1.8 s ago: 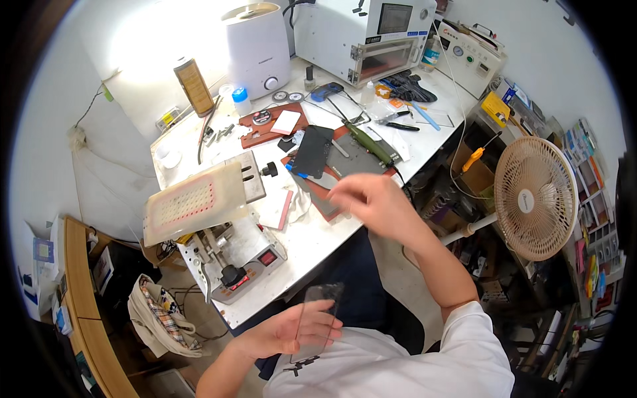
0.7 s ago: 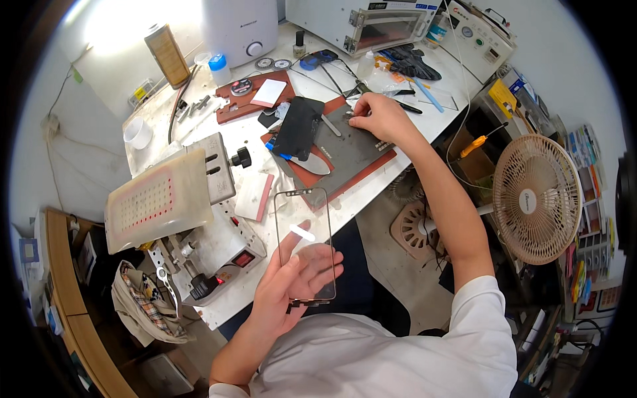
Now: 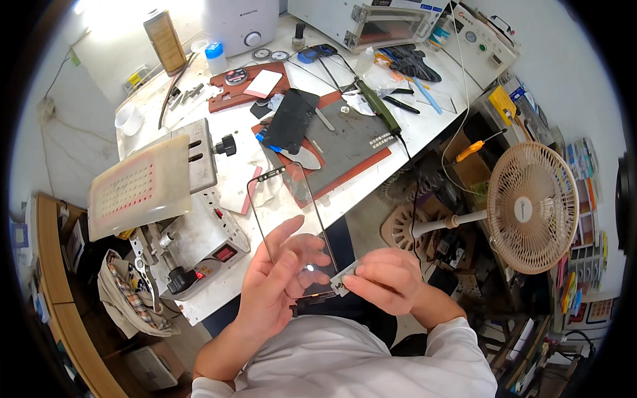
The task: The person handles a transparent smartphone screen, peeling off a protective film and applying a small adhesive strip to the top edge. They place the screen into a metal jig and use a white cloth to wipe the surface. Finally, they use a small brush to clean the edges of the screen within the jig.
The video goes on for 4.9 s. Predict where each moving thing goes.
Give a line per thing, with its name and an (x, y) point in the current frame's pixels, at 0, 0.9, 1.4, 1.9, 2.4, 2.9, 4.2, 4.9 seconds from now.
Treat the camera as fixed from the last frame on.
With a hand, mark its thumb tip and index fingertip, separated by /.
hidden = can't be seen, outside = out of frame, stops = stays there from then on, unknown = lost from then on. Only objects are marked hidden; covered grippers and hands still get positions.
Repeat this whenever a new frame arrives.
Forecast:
transparent smartphone screen glass: (293, 233) (289, 238) (293, 243) (295, 246) (297, 248) (302, 253) (324, 279) (329, 271)
metal razor blade: (344, 279) (344, 283) (345, 285) (348, 286) (347, 284) (346, 280) (353, 251) (405, 214)
left hand: (287, 252)/(297, 217) (290, 272)/(300, 226) (296, 280)/(304, 231) (298, 282)/(306, 233) (304, 285)/(311, 236) (307, 289)/(316, 240) (328, 314)/(342, 266) (321, 294)/(322, 258)
right hand: (348, 280)/(345, 275) (344, 282)/(343, 277) (347, 284)/(345, 280) (353, 286)/(352, 282) (352, 282)/(351, 275) (351, 279)/(351, 271) (356, 249)/(359, 242) (411, 226)/(409, 210)

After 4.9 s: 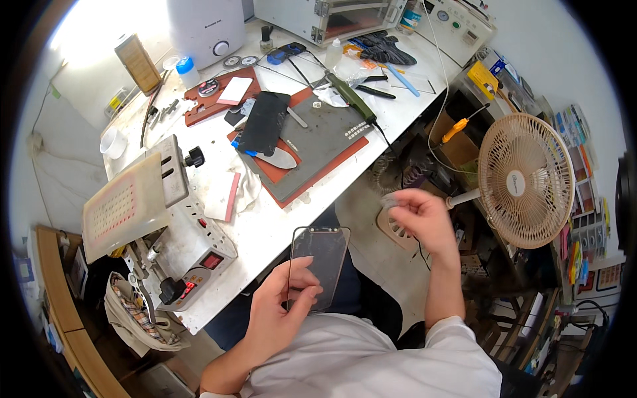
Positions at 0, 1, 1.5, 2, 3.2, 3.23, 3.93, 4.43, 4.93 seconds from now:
transparent smartphone screen glass: (317, 269) (256, 339) (243, 334) (252, 334) (257, 309) (256, 310) (263, 318) (267, 321) (275, 322)
metal razor blade: (389, 202) (289, 306) (303, 317) (298, 311) (332, 310) (332, 313) (331, 323) (330, 323) (325, 323)
left hand: (312, 292)/(308, 256) (310, 358)/(237, 312) (277, 375)/(204, 303) (288, 371)/(216, 308) (265, 334)/(258, 290) (263, 332)/(258, 293) (269, 340)/(267, 307) (278, 341)/(277, 310) (285, 343)/(288, 313)
right hand: (396, 214)/(392, 198) (295, 312)/(279, 306) (308, 317)/(307, 309) (307, 309)/(304, 303) (328, 304)/(331, 304) (329, 307)/(331, 306) (335, 319)/(332, 316) stops

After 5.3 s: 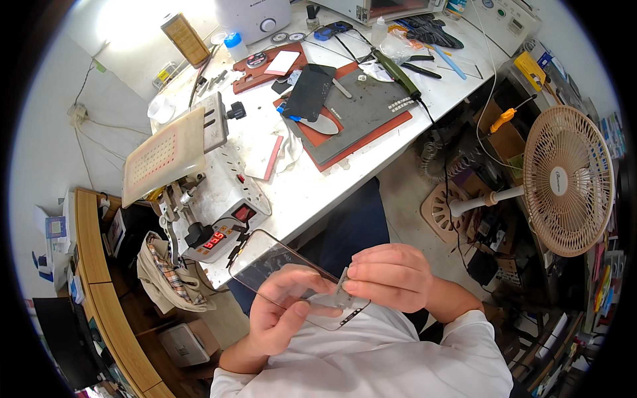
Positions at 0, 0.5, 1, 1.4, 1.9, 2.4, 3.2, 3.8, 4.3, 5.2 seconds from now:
transparent smartphone screen glass: (297, 281) (296, 279) (298, 282) (301, 285) (312, 291) (320, 296) (334, 306) (337, 308) (340, 308) (342, 306)
metal razor blade: (343, 289) (346, 290) (346, 289) (344, 290) (342, 287) (339, 284) (340, 279) (343, 275) (345, 269) (350, 257)
left hand: (303, 306)/(315, 277) (301, 304)/(313, 275) (306, 309)/(318, 279) (308, 311)/(322, 282) (318, 317)/(336, 289) (325, 324)/(345, 294) (334, 333)/(360, 307) (335, 334)/(362, 310) (339, 337)/(364, 312) (343, 334)/(368, 307)
right hand: (356, 286)/(347, 280) (357, 287)/(349, 281) (357, 287)/(348, 279) (354, 288)/(348, 279) (347, 289)/(344, 277) (348, 284)/(343, 273) (348, 279)/(344, 269) (350, 274)/(346, 264) (351, 268)/(350, 258) (357, 254)/(357, 247)

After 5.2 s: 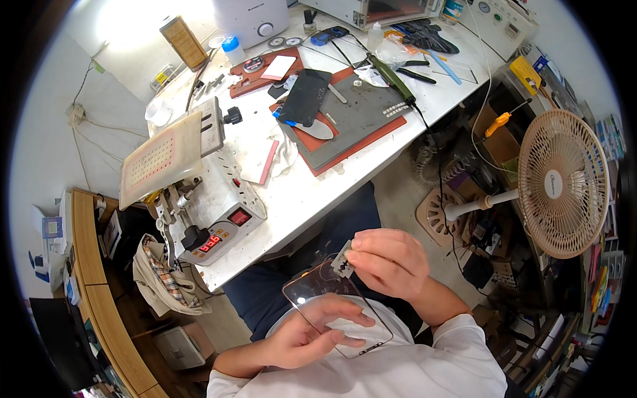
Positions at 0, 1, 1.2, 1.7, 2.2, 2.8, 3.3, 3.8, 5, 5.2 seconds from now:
transparent smartphone screen glass: (336, 309) (312, 279) (318, 282) (312, 283) (311, 260) (310, 277) (306, 276) (307, 280) (309, 300) (309, 302)
metal razor blade: (344, 261) hidden hidden hidden (331, 118) stops
left hand: (338, 337)/(363, 310) (316, 300)/(327, 278) (316, 302)/(332, 282) (309, 302)/(324, 277) (310, 279)/(313, 265) (303, 292)/(298, 262) (305, 286)/(300, 267) (309, 282)/(304, 266) (312, 285)/(310, 272) (311, 283)/(307, 273)
right hand: (351, 258)/(351, 251) (355, 260)/(360, 261) (359, 267)/(366, 271) (368, 227)/(367, 221) (356, 140)/(355, 122) (330, 269)/(313, 262) (317, 286)/(310, 270) (321, 295)/(315, 283) (332, 262)/(324, 255) (334, 258)/(332, 254)

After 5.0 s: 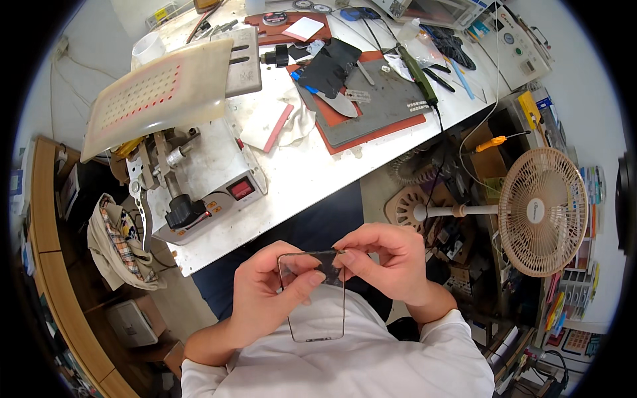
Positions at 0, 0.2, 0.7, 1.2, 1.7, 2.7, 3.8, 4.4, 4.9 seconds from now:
transparent smartphone screen glass: (314, 296) (313, 298) (313, 297) (328, 293) (331, 298) (342, 287) (340, 276) (332, 274) (318, 255)
left hand: (317, 278)/(315, 263) (316, 275)/(312, 264) (315, 275)/(310, 263) (288, 275)/(292, 236) (278, 271)/(292, 242) (289, 272)/(297, 267) (294, 270)/(307, 262) (280, 257)/(289, 259) (299, 260)/(309, 255)
right hand: (343, 255)/(335, 245) (345, 250)/(341, 245) (352, 252)/(352, 250) (345, 278)/(334, 272) (347, 284)/(334, 278) (353, 269)/(341, 264) (356, 254)/(342, 250) (348, 259)/(337, 248) (359, 221)/(336, 242)

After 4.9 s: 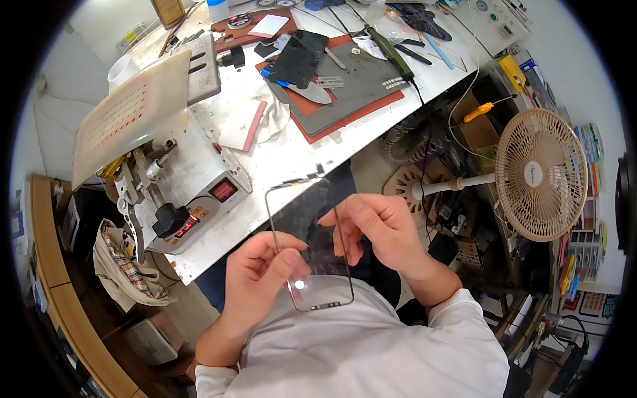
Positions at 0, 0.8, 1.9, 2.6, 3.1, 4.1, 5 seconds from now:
transparent smartphone screen glass: (310, 245) (292, 227) (289, 214) (282, 170) (284, 172) (284, 175) (294, 179)
metal razor blade: (330, 82) (330, 82) (330, 82) (348, 77) (357, 216) (355, 220) (356, 222)
left hand: (292, 253)/(301, 246) (276, 239)/(282, 226) (310, 247)/(316, 213) (304, 194)/(288, 164) (314, 200)/(295, 166) (318, 210)/(297, 167) (326, 223)/(307, 173)
right hand: (346, 205)/(326, 229) (353, 232)/(359, 234) (352, 207)/(357, 212) (347, 94)/(349, 80) (356, 218)/(358, 206) (352, 221)/(355, 214) (355, 224)/(354, 213)

